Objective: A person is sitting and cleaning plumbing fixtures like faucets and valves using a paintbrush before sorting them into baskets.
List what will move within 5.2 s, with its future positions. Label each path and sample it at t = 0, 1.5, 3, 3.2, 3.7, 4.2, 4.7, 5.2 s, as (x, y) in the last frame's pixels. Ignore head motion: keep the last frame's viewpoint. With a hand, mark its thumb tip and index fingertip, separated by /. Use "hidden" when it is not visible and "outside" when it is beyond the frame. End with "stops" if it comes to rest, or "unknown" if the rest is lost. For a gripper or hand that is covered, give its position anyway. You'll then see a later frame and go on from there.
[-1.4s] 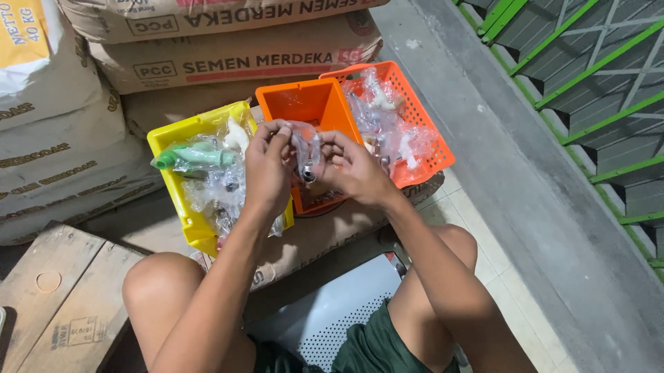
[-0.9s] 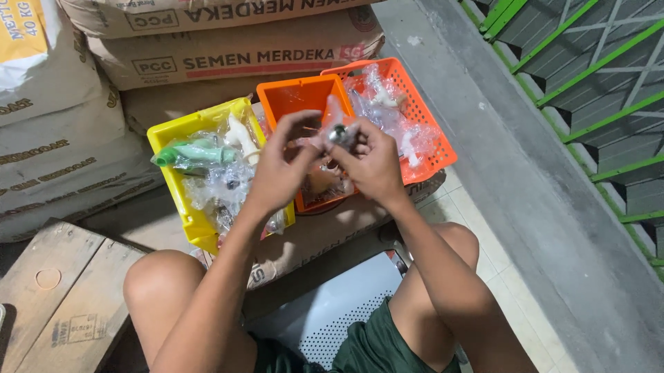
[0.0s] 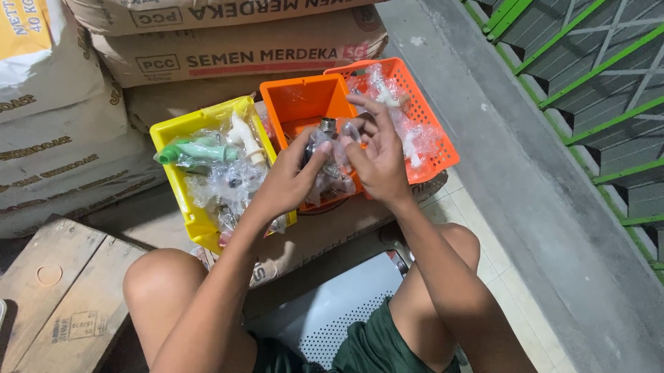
metal faucet in clear plastic wrap: (330, 143) (331, 146) (416, 79) (383, 119) stops
left hand: (326, 140)/(336, 138) (313, 144)/(318, 147) (336, 156)/(334, 141) (340, 164)/(336, 147) (273, 148)/(279, 128) (260, 153)/(231, 114) (259, 148)/(246, 144) (258, 143)/(227, 106)
right hand: (347, 138)/(351, 104) (338, 143)/(336, 118) (417, 101)/(422, 86) (373, 145)/(366, 136) (380, 122)/(370, 115) (279, 169)/(271, 152) (289, 157)/(282, 138) (303, 158)/(294, 142)

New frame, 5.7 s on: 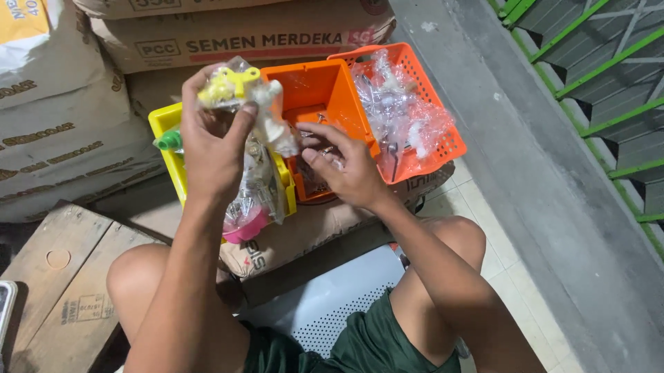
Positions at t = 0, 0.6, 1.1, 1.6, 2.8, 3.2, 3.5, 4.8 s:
white plastic faucet with yellow nozzle: (266, 112) (304, 105) (293, 115) (290, 114) (302, 124) (306, 115) (312, 105) (317, 165)
clear plastic bag with yellow tap handle: (249, 98) (297, 109) (304, 110) (309, 106) (302, 121) (304, 115) (308, 112) (307, 84)
left hand: (255, 105)/(226, 74) (250, 94)/(252, 92) (262, 102)/(269, 99) (260, 100)/(262, 94) (280, 111)/(280, 104) (285, 118)/(283, 97) (278, 124)/(283, 106) (267, 109)/(260, 94)
right hand: (307, 155)/(300, 127) (336, 130)/(331, 109) (356, 113)/(354, 109) (344, 120)/(351, 114) (329, 144)/(327, 135) (335, 126)/(327, 119) (357, 120)/(347, 122) (314, 182)/(322, 161)

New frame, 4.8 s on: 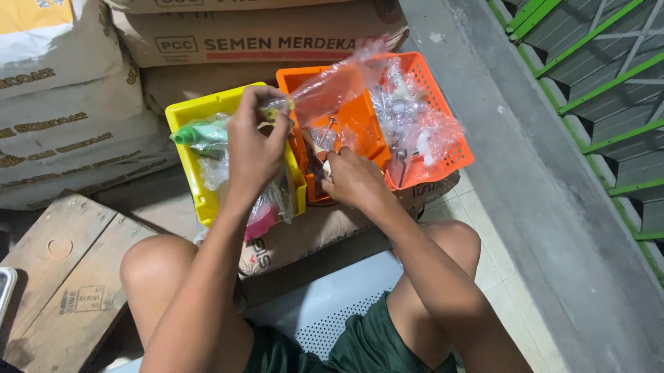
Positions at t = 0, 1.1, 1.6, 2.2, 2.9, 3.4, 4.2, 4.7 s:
white plastic faucet with yellow nozzle: (328, 168) (406, 133) (417, 129) (347, 158) (352, 127) (336, 155) (344, 156) (355, 158)
clear plastic bag with yellow tap handle: (327, 88) (343, 96) (332, 95) stops
paintbrush with red-tipped cream handle: (315, 153) (380, 89) (431, 72) (308, 101) (258, 117) (277, 130) (266, 136) (291, 130)
left hand: (286, 110)/(280, 95) (319, 137)/(307, 105) (322, 126)/(315, 105) (321, 119)/(328, 111) (288, 125)/(288, 111) (306, 136)/(306, 125) (295, 143)/(292, 133) (315, 141)/(313, 132)
right hand: (323, 185)/(332, 164) (394, 126)/(392, 109) (405, 116)/(403, 102) (324, 156)/(322, 142) (354, 124)/(348, 110) (347, 128)/(327, 114) (347, 134)/(334, 119) (367, 128)/(338, 125)

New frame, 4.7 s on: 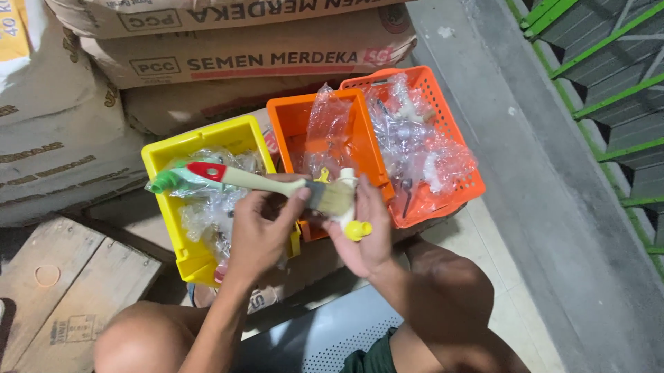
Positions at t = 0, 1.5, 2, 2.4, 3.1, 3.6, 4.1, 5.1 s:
white plastic faucet with yellow nozzle: (350, 207) (357, 216) (350, 325) outside outside outside outside outside
paintbrush with red-tipped cream handle: (275, 184) (273, 192) (247, 295) outside outside outside outside outside
left hand: (302, 194)/(301, 181) (294, 204)/(294, 186) (280, 316)/(272, 289) outside/(239, 362) outside outside outside outside
right hand: (363, 175)/(330, 167) (362, 193)/(346, 171) (358, 304)/(347, 252) outside/(341, 317) outside/(357, 344) outside/(334, 347) outside/(371, 337) outside/(338, 357)

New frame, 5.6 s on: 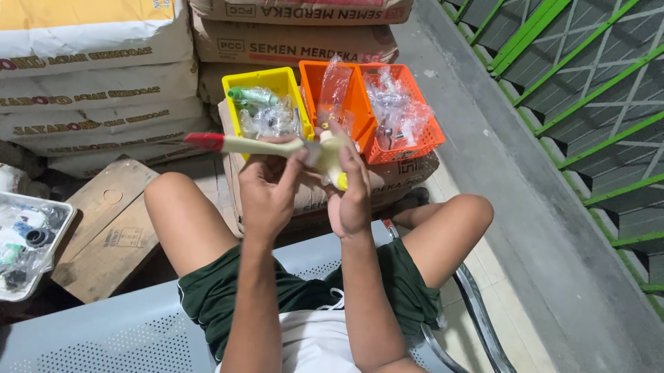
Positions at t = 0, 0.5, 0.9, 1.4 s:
white plastic faucet with yellow nozzle: (332, 161) (341, 159) (345, 155) (339, 156)
paintbrush with red-tipped cream handle: (268, 148) (275, 169) (264, 162) (237, 154)
left hand: (302, 156)/(299, 142) (305, 177)/(307, 161) (301, 174)/(300, 156) (272, 149)/(268, 137)
right hand: (347, 149)/(335, 120) (359, 149)/(338, 120) (364, 148)/(340, 122) (378, 141)/(328, 128)

